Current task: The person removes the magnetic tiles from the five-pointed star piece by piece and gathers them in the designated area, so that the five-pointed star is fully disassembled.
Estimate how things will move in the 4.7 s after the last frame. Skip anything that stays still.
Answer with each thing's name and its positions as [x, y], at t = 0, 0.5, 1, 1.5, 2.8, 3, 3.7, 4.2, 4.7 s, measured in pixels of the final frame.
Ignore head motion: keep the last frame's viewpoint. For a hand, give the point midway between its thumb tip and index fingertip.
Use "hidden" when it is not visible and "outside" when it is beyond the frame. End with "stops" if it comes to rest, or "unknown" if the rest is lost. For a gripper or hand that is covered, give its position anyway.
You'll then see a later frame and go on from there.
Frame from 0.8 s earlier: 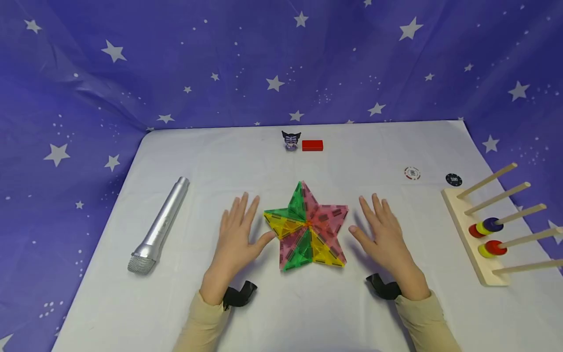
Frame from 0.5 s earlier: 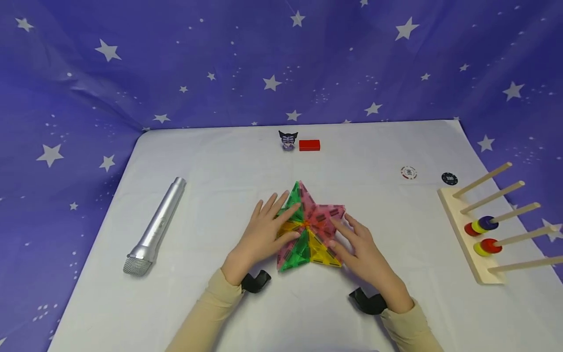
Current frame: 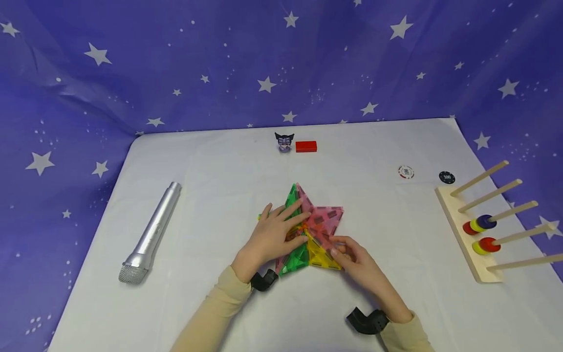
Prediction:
pink triangular magnetic tile: [324, 242] [326, 243] [324, 245] [339, 243] [413, 198] stops
yellow triangular magnetic tile: [318, 254] [318, 254] [318, 254] [318, 254] [318, 254] [318, 254] [318, 248] [318, 248] [328, 246]
right hand: [328, 247] [330, 249] [330, 252] [343, 252] [418, 200] [389, 209] [322, 257] [323, 255] [336, 248]

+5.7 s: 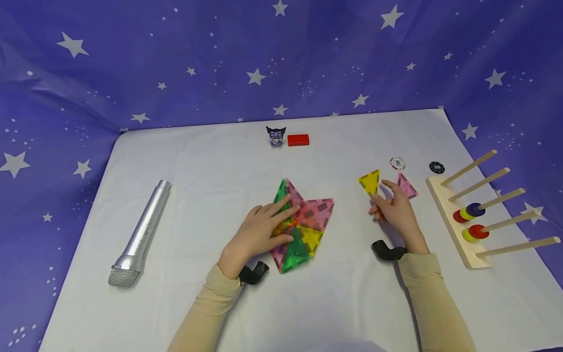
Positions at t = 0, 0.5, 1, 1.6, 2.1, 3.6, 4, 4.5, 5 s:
small yellow triangular magnetic tile: [311, 239] [311, 239] [309, 235] [309, 233] [310, 234] [336, 178] stops
right hand: [376, 188] [316, 241] [309, 243] [311, 242] [313, 246] [341, 182] [317, 231] [299, 251] [300, 252]

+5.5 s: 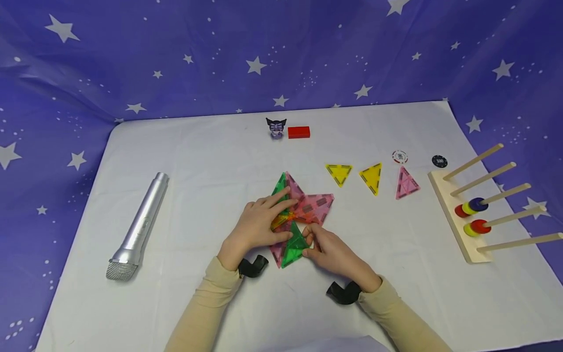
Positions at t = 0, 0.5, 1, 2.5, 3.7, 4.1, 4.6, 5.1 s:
green triangular magnetic tile: [296, 244] [296, 244] [297, 243] [326, 272] [420, 217] [413, 217] stops
left hand: [294, 218] [294, 218] [293, 218] [291, 217] [292, 218] [289, 219] [281, 215] [277, 214]
right hand: [301, 247] [303, 245] [303, 242] [324, 272] [424, 216] [420, 212] [316, 233] [281, 244]

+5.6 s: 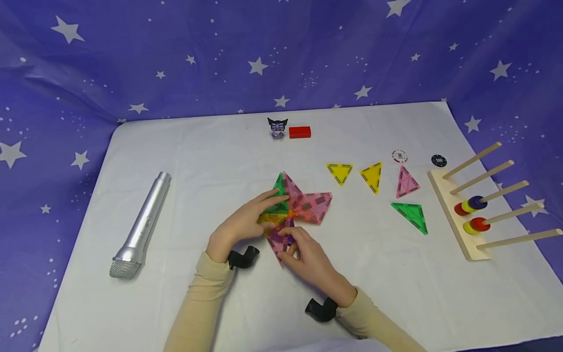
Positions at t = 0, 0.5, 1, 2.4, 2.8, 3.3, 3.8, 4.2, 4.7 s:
pink triangular magnetic tile: [278, 243] [280, 243] [281, 246] [376, 217] [373, 216] [367, 216] stops
purple triangular magnetic tile: [285, 231] [285, 231] [285, 231] [285, 231] [285, 231] [279, 234] [283, 244] [336, 211] [342, 210]
right hand: [277, 245] [283, 247] [284, 249] [381, 210] [374, 208] [292, 245] [293, 247] [343, 219] [348, 213]

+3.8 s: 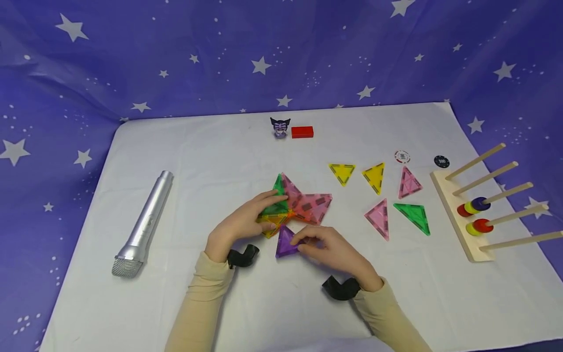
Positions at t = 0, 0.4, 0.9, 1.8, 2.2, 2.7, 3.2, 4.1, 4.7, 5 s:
purple triangular magnetic tile: [287, 243] [340, 211] [345, 211] [339, 208] [343, 212] stops
yellow triangular magnetic tile: [273, 223] [273, 223] [273, 223] [273, 223] [273, 223] [273, 223] [273, 223] [257, 228] [254, 236] [242, 213]
star of colorful magnetic tiles: [294, 206] [294, 206] [294, 206] [294, 206] [294, 206] [294, 206] [279, 209] stops
right hand: [295, 247] [346, 219] [351, 214] [337, 214] [290, 228] [306, 215] [292, 213] [275, 216] stops

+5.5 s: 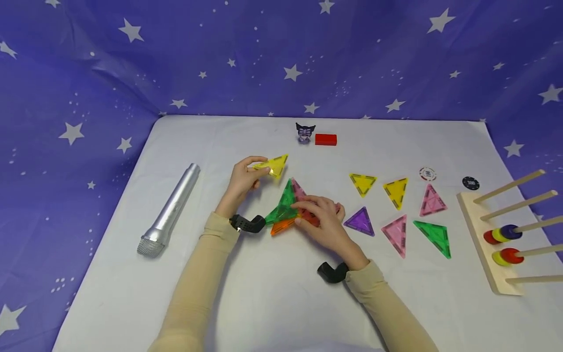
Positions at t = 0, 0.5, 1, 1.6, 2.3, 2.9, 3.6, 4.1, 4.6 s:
left hand: [268, 164] [280, 165] [264, 197] [256, 208] [265, 204] [265, 208] [271, 216] [270, 214] [271, 210]

